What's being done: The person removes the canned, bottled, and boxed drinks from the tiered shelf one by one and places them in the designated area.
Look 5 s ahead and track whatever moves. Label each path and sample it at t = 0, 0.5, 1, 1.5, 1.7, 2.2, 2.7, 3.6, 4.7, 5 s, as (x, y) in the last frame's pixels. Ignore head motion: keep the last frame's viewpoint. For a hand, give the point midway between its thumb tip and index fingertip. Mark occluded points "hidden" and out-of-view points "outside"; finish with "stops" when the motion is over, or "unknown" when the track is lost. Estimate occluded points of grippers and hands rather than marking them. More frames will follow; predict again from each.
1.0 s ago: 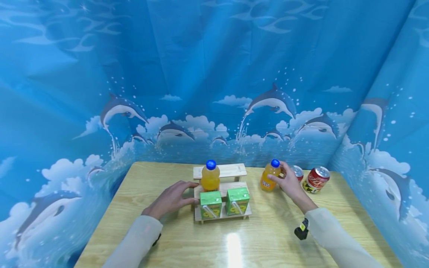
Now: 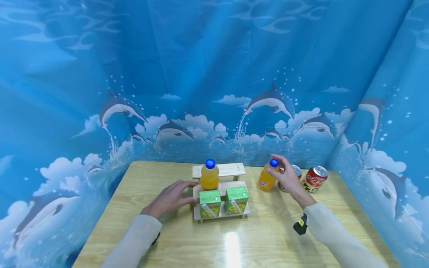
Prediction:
right hand: (269, 161) (269, 154) (261, 150) (245, 153) (239, 155) (227, 159) (218, 162) (208, 171) (210, 166) (214, 162)

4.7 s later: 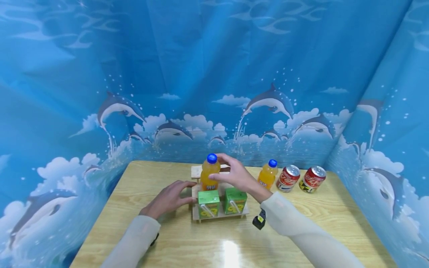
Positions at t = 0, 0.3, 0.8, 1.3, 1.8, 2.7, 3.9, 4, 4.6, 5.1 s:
orange soda bottle with blue cap: (210, 173) (214, 170) (225, 163) (239, 158) (258, 157) (286, 161) (321, 177) (323, 178) (331, 186) (333, 193)
right hand: (209, 166) (213, 162) (225, 155) (241, 150) (260, 148) (290, 153) (328, 167) (329, 169) (338, 178) (341, 184)

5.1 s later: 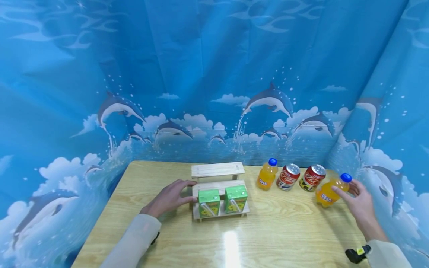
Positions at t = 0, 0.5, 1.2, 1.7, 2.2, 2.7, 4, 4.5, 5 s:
right hand: (341, 182) (344, 185) (342, 186) (340, 184) (341, 176) (333, 167) (304, 169) (296, 170) (285, 171)

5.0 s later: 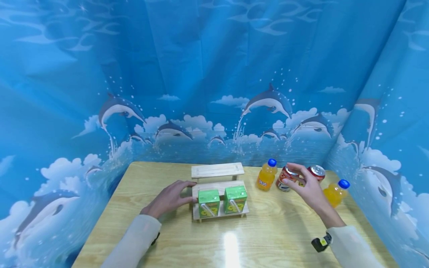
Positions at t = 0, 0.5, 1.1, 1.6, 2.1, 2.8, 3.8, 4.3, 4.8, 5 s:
green drink carton with straw: (235, 199) (235, 199) (235, 199) (235, 199) (235, 199) (235, 200) (238, 198) (246, 195) (259, 193) (264, 192)
right hand: (285, 171) (277, 173) (264, 176) (253, 182) (244, 188) (236, 192) (239, 192) (249, 188) (262, 186) (268, 185)

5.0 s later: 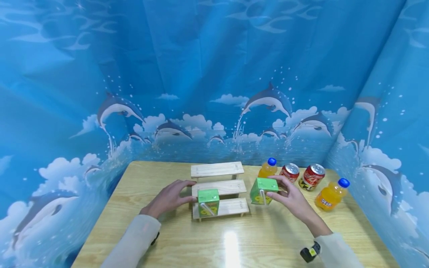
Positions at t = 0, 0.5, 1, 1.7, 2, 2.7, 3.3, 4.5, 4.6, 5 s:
green drink carton with straw: (263, 191) (278, 191) (292, 191) (304, 193) (307, 194) (308, 196) (305, 195) stops
right hand: (267, 184) (284, 184) (298, 184) (311, 187) (314, 189) (315, 191) (311, 191) (312, 186) (313, 185) (312, 180)

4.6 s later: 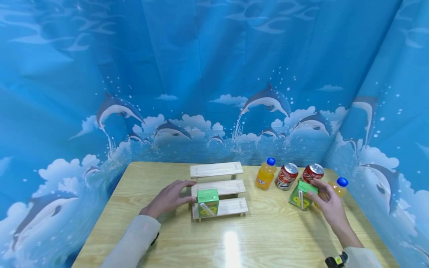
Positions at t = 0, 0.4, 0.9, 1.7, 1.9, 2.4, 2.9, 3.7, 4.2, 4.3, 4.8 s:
right hand: (312, 185) (311, 179) (298, 179) (273, 178) (267, 179) (253, 181) (237, 185) (215, 196) stops

